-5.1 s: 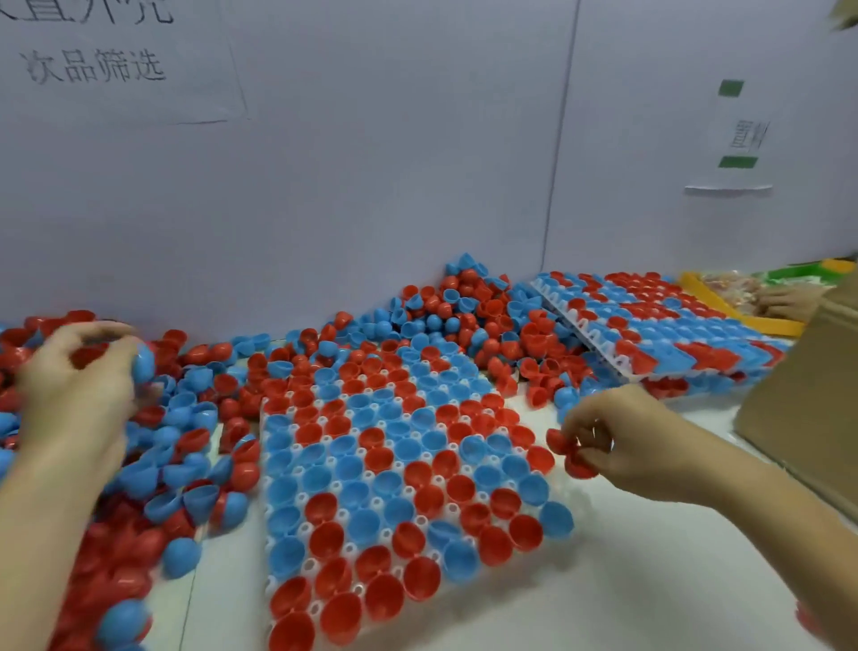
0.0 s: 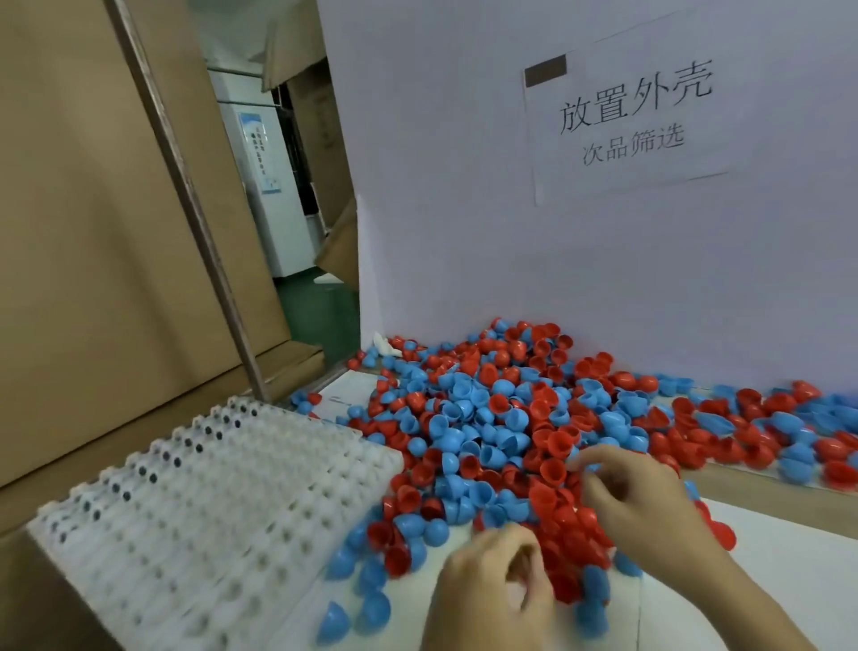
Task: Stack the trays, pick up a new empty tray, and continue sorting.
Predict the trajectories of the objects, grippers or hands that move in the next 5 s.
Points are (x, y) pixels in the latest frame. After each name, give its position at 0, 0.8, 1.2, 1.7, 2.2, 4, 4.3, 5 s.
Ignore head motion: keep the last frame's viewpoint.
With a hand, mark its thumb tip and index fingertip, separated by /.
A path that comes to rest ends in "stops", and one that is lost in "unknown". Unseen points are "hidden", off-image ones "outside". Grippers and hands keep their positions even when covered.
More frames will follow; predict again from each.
white perforated plastic tray: (214, 517) (221, 517) (185, 457) (492, 394) outside hidden outside outside
left hand: (510, 545)/(505, 537) (334, 454)/(313, 407) (349, 416)/(336, 368) (655, 398)/(648, 310) (826, 343)/(803, 305) unknown
right hand: (591, 476)/(566, 478) (391, 426)/(377, 428) (394, 399)/(384, 411) (676, 336)/(606, 334) outside unknown

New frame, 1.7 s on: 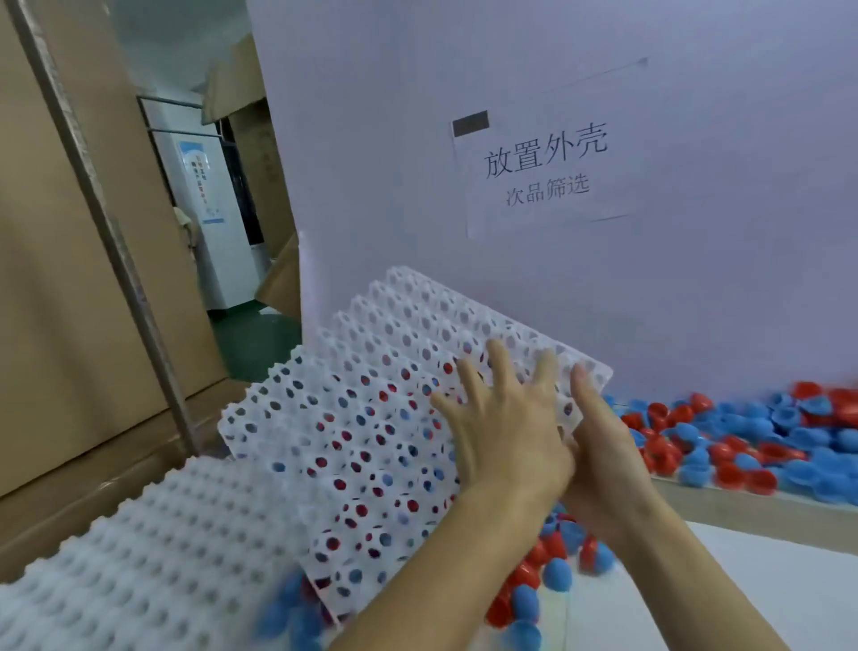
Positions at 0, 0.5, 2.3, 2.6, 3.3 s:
white perforated plastic tray: (402, 430) (855, 417) hidden (771, 460) (807, 553)
left hand: (559, 420)/(548, 341) (683, 364)/(665, 333) unknown
right hand: (567, 364)/(515, 364) outside unknown

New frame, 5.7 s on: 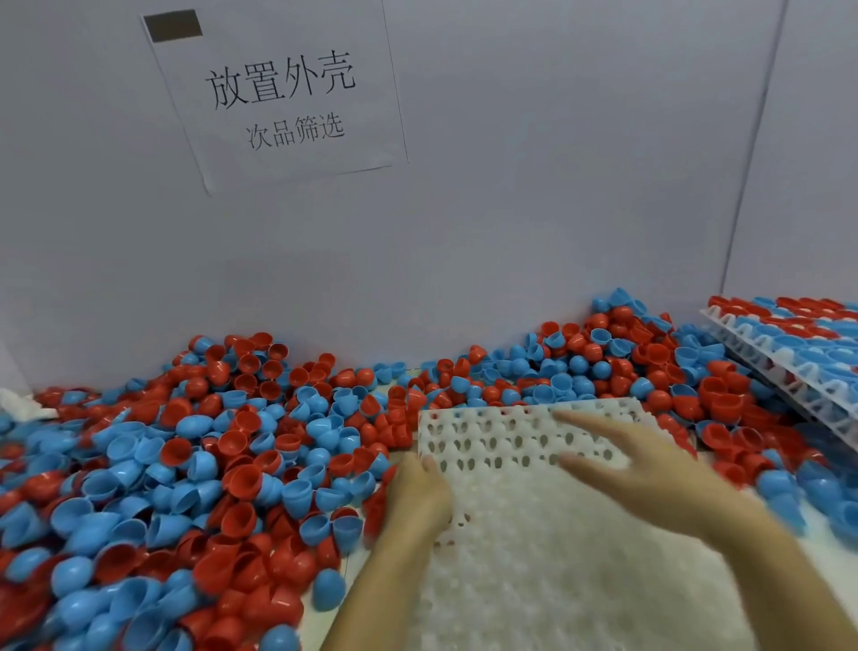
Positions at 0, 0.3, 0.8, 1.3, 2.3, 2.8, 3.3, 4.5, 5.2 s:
handful of red and blue casings: hidden hidden hidden hidden (412, 382) (399, 431) (383, 490) (379, 457) (407, 459)
red hinged plastic casing: hidden hidden hidden hidden hidden hidden (446, 450) outside outside
blue hinged plastic casing: hidden hidden hidden hidden hidden hidden (398, 528) (395, 492) (465, 465)
left hand: (419, 450)/(419, 450) (378, 454)/(380, 449) (410, 364)/(378, 341) (477, 375)/(443, 358) (406, 327)/(422, 352) unknown
right hand: (547, 457)/(537, 404) (499, 488)/(501, 444) (495, 469)/(503, 442) (491, 471)/(504, 439) (508, 429)/(503, 409) (438, 441)/(460, 420) (444, 448)/(435, 446) (422, 641)/(423, 611) (472, 423)/(458, 416)

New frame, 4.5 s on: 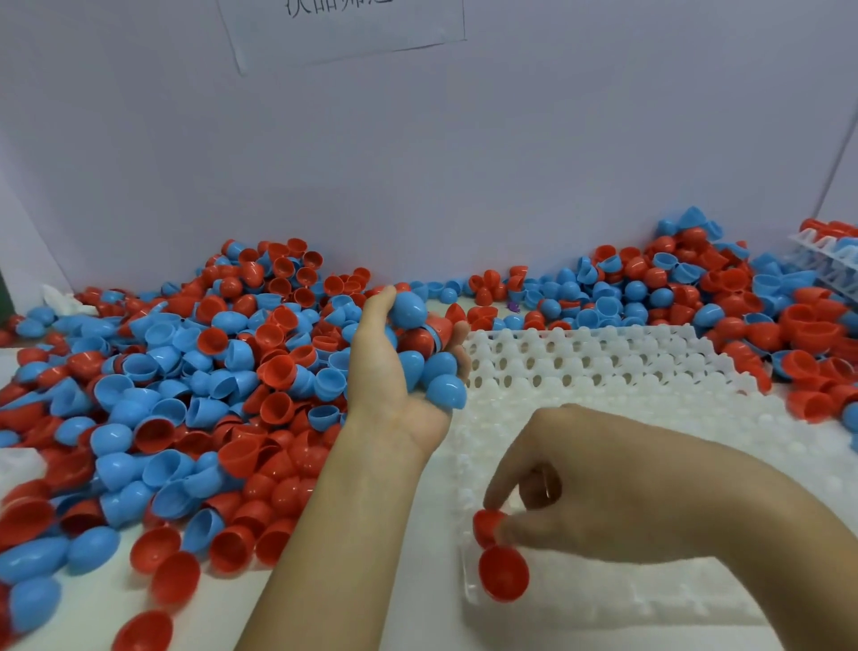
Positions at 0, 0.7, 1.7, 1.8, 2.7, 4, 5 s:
handful of red and blue casings: (425, 349) (457, 351) (516, 401) (513, 399) (485, 376) (468, 356) (482, 352)
blue hinged plastic casing: (444, 381) (526, 353) (551, 328) (551, 327) (558, 319) (548, 551) (548, 551)
left hand: (406, 282)/(432, 298) (475, 299)/(476, 311) (565, 343)/(573, 369) (556, 333)/(561, 364) (515, 315)/(522, 342) (480, 299)/(485, 315) (507, 300)/(522, 302)
right hand: (474, 521)/(472, 498) (535, 313)/(518, 306) (563, 307)/(562, 303) (565, 305)/(564, 300) (556, 319)/(549, 314) (509, 365)/(503, 324) (566, 294)/(535, 305)

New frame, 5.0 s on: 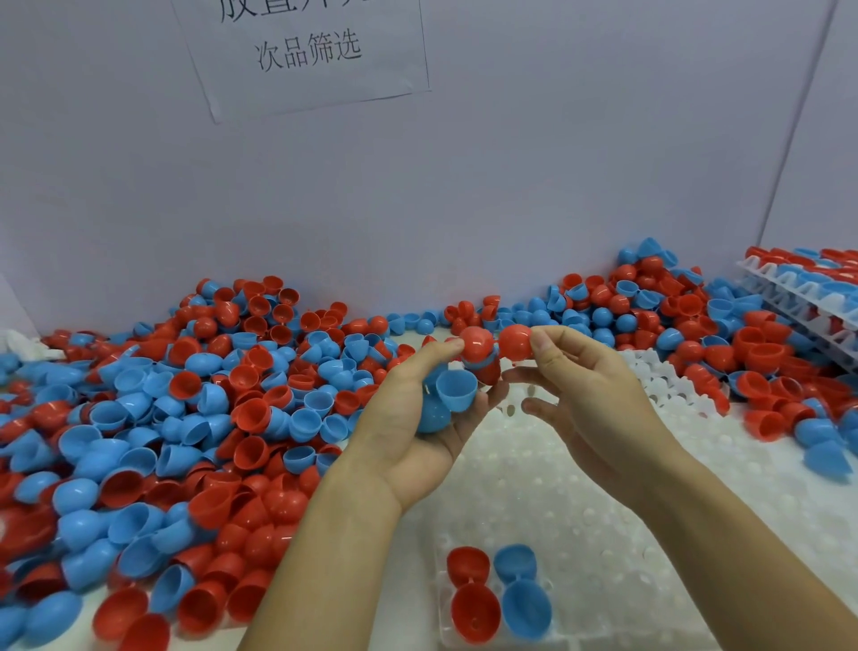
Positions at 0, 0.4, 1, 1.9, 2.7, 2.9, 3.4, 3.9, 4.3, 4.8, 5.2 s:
handful of red and blue casings: (453, 389) (454, 388) (465, 391) (466, 413) (436, 380) (462, 395) (457, 411) (452, 419) (443, 405) stops
red hinged plastic casing: (497, 344) (489, 350) (516, 364) (510, 368) hidden hidden hidden hidden hidden hidden hidden
blue hinged plastic casing: hidden hidden (469, 391) (469, 409) (436, 369) (465, 384) (486, 379) (494, 395) (538, 426) (570, 583) (570, 581)
left hand: (474, 340)/(490, 339) (480, 337)/(489, 339) (514, 373)/(505, 351) (504, 368)/(511, 381) (452, 331)/(459, 343) (486, 335)/(505, 359) (492, 358)/(505, 363) (497, 368)/(502, 365) (478, 364)/(479, 364) (484, 363)/(484, 361) (503, 378)/(489, 361)
right hand: (530, 331)/(503, 341) (513, 354)/(497, 352) (527, 353)/(501, 365) (501, 369)/(500, 349) (502, 375)/(493, 362) (480, 380)/(473, 352) (485, 377)/(491, 348) (504, 390)/(488, 376) (534, 418)/(526, 423) (551, 595)/(558, 570) (547, 506)/(535, 482)

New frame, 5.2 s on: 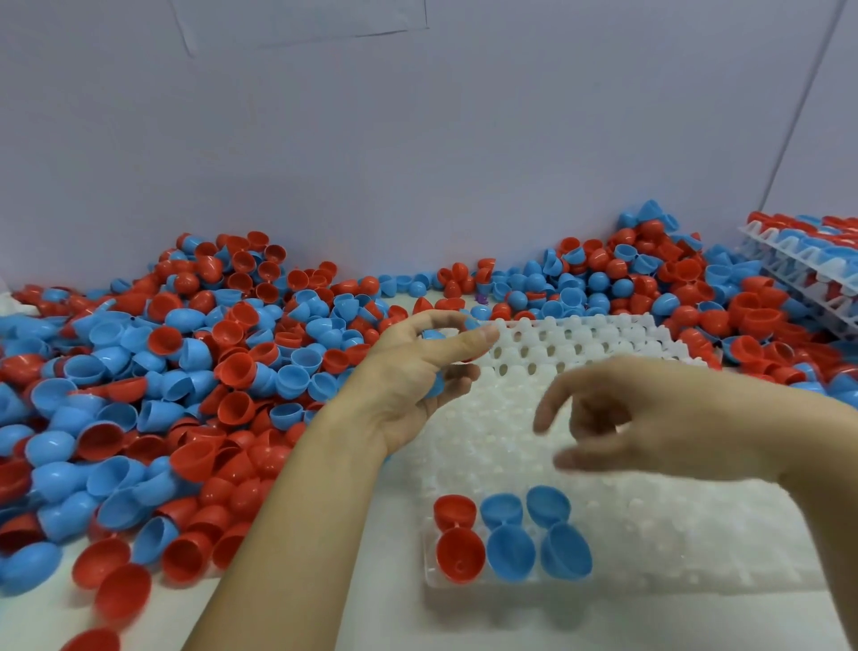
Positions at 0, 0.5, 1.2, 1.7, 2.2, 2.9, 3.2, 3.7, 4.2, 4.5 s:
handful of red and blue casings: (438, 360) (468, 338) (305, 340) hidden hidden hidden hidden hidden hidden hidden
red and blue nested casing: hidden (516, 349) (78, 155) hidden hidden hidden hidden hidden hidden hidden
blue hinged plastic casing: hidden (461, 340) (306, 342) (462, 363) (536, 380) (600, 533) (596, 532) (576, 536) hidden hidden
left hand: (498, 332)/(483, 317) (533, 367)/(521, 329) (262, 264)/(324, 286) (460, 324)/(489, 320) (469, 304)/(494, 329) (452, 318)/(477, 339) (443, 319)/(464, 334) (580, 297)/(550, 261) (592, 283)/(539, 264) (564, 285)/(547, 266)
right hand: (539, 460)/(528, 437) (517, 347)/(506, 348) (520, 359)/(505, 364) (464, 359)/(478, 330) (531, 372)/(530, 371) (593, 535)/(592, 520) (606, 530)/(593, 498) (620, 328)/(602, 320) (648, 318)/(634, 303) (641, 317)/(627, 302)

